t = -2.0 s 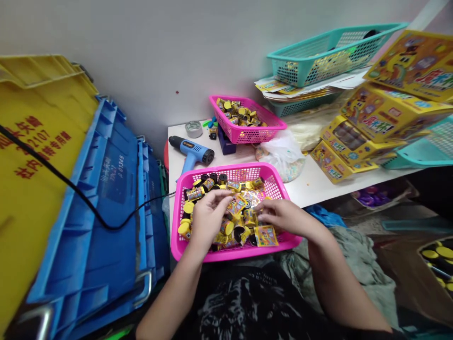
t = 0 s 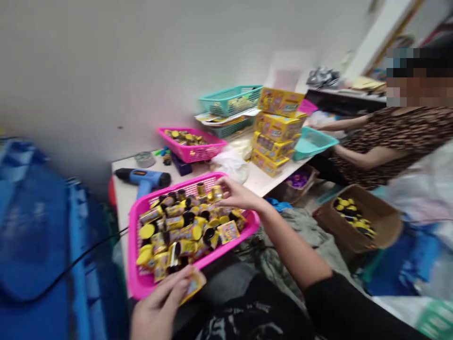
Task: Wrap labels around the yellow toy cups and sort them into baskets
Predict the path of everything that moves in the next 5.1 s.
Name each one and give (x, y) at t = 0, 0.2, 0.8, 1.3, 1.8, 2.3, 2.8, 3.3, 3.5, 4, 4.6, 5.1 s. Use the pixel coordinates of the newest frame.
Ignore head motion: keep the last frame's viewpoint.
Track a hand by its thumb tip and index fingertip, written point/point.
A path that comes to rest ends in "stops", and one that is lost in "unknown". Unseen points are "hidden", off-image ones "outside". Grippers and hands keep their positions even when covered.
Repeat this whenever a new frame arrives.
black toy cup with yellow lid: hidden hidden (230, 200) (228, 249) (231, 256) (230, 273) (229, 286) (231, 281) (229, 287) (226, 290) (222, 276) (224, 286)
yellow printed label sleeve: hidden (213, 281) (212, 291) (213, 268) (213, 274) (211, 294) (210, 302) (212, 305) (212, 313) (206, 310) (207, 300) (209, 304)
right hand: (217, 208)/(214, 191) (226, 204)/(226, 188) (235, 212)/(230, 205) (231, 253)/(223, 244) (236, 253)/(224, 246) (233, 271)/(222, 269) (233, 291)/(223, 278) (234, 288)/(224, 277) (236, 297)/(224, 287) (230, 288)/(223, 282) (227, 277)/(221, 269) (228, 297)/(221, 279)

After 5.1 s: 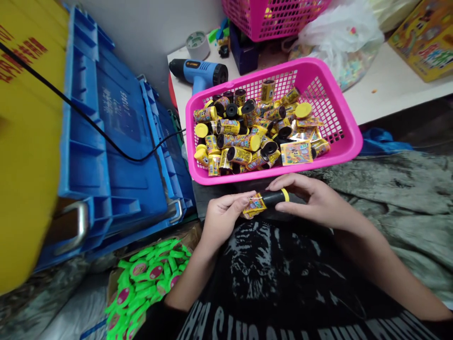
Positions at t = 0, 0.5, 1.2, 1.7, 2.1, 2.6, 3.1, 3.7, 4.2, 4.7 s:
black toy cup with yellow lid: (273, 198) (271, 205) (270, 213) (276, 206) hidden hidden hidden hidden hidden hidden
yellow printed label sleeve: (253, 205) (251, 203) (261, 213) (268, 205) hidden hidden hidden hidden hidden hidden
black toy cup with yellow lid: hidden hidden hidden hidden hidden hidden hidden (366, 101) (352, 150) (310, 159)
yellow printed label sleeve: hidden hidden hidden hidden hidden hidden hidden hidden (317, 107) (286, 148)
left hand: (249, 197)/(254, 193) (248, 192)/(253, 189) (278, 228)/(275, 204) (269, 211)/(273, 195) (272, 124)/(272, 112) (273, 151)/(269, 147) (308, 125)/(290, 134) (307, 122)/(305, 114) (308, 92)/(297, 95) (276, 163)/(264, 166)
right hand: (276, 209)/(271, 192) (274, 214)/(269, 200) (282, 205)/(258, 200) (312, 202)/(271, 189) (302, 126)/(290, 122) (280, 130)/(272, 123) (287, 113)/(273, 70) (387, 80)/(358, 90) (361, 122)/(330, 128) (292, 152)/(287, 158)

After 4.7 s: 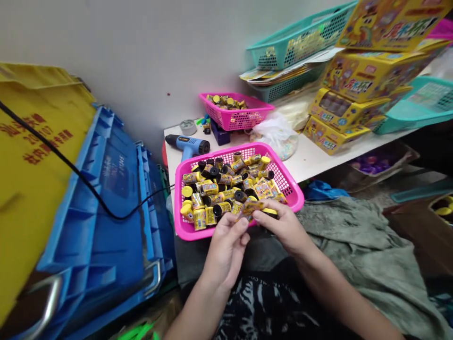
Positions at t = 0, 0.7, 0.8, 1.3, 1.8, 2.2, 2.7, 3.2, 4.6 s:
black toy cup with yellow lid: (269, 215) (274, 205) (270, 209) (257, 226) (256, 232) (256, 237) hidden hidden hidden
yellow printed label sleeve: (251, 208) (251, 223) (250, 222) (247, 227) (250, 233) (251, 237) hidden hidden hidden
yellow printed label sleeve: hidden hidden hidden hidden hidden hidden (241, 184) (254, 188) (223, 204)
left hand: (245, 220)/(238, 222) (246, 219)/(248, 216) (245, 218)/(249, 215) (259, 230)/(254, 215) (270, 239)/(263, 221) (268, 243)/(263, 228) (239, 187)/(238, 180) (257, 193)/(246, 182) (218, 200)/(217, 194)
right hand: (256, 211)/(255, 214) (280, 207)/(273, 194) (277, 212)/(271, 200) (267, 238)/(261, 203) (265, 226)/(253, 223) (269, 226)/(256, 220) (264, 183)/(264, 184) (258, 195)/(259, 188) (256, 196)/(242, 188)

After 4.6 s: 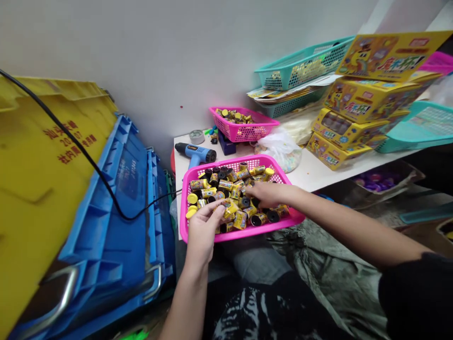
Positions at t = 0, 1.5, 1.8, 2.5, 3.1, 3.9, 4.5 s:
black toy cup with yellow lid: (247, 190) (248, 230) hidden hidden hidden hidden hidden
yellow printed label sleeve: (229, 210) (243, 231) hidden hidden hidden hidden hidden
black toy cup with yellow lid: hidden hidden hidden hidden hidden (258, 192) (254, 205)
yellow printed label sleeve: hidden hidden hidden (255, 187) (229, 210) (229, 211) (234, 209)
left hand: (225, 206)/(223, 200) (257, 238)/(252, 223) unknown
right hand: (260, 205)/(247, 197) (258, 222)/(244, 223) (281, 186)/(276, 189) (259, 190)/(268, 201) (256, 195)/(263, 188) (263, 189)/(257, 180) (263, 203)/(256, 198)

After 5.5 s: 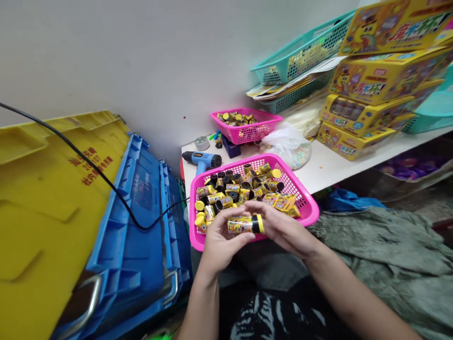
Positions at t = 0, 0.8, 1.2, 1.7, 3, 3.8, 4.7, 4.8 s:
black toy cup with yellow lid: (251, 224) (249, 228) (254, 239) (255, 238) (254, 238) (254, 237) (242, 185) hidden
yellow printed label sleeve: (240, 226) (243, 228) (250, 239) (251, 237) (251, 238) (252, 238) (242, 185) hidden
left hand: (254, 235)/(246, 216) (254, 229)/(252, 216) (270, 249)/(263, 231) (264, 246)/(261, 229) (271, 251)/(264, 229) (270, 250)/(264, 231) (249, 188)/(242, 173) (251, 187)/(245, 170)
right hand: (265, 216)/(246, 207) (261, 215)/(250, 208) (267, 239)/(251, 223) (268, 230)/(253, 210) (263, 231)/(250, 221) (261, 237)/(243, 216) (319, 165)/(317, 165) (315, 165)/(314, 165)

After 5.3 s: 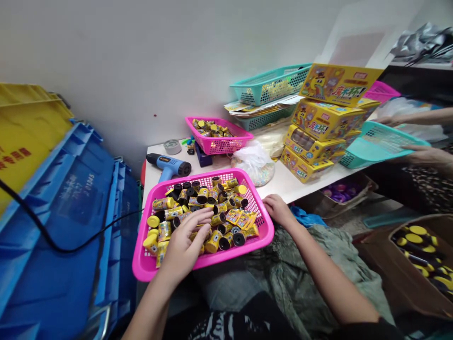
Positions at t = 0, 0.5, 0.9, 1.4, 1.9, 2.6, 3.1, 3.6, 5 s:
black toy cup with yellow lid: hidden hidden hidden (260, 207) (273, 220) (232, 249) (227, 246) (228, 251) (210, 257)
yellow printed label sleeve: hidden hidden hidden hidden (236, 221) (214, 252) (209, 235) (206, 263) (201, 259)
left hand: (207, 225)/(213, 217) (237, 227)/(245, 225) (235, 230)/(227, 238) (240, 222)/(243, 222) (237, 217)/(236, 220) (197, 251)/(201, 261) (197, 247)/(198, 238) (206, 264)/(213, 225) (204, 257)/(210, 243)
right hand: (263, 205)/(260, 206) (250, 208)/(243, 210) (244, 213)/(239, 211) (260, 209)/(260, 198) (272, 217)/(267, 211) (238, 223)/(213, 232) (209, 242)/(218, 251) (208, 259)/(208, 257) (215, 270)/(212, 250)

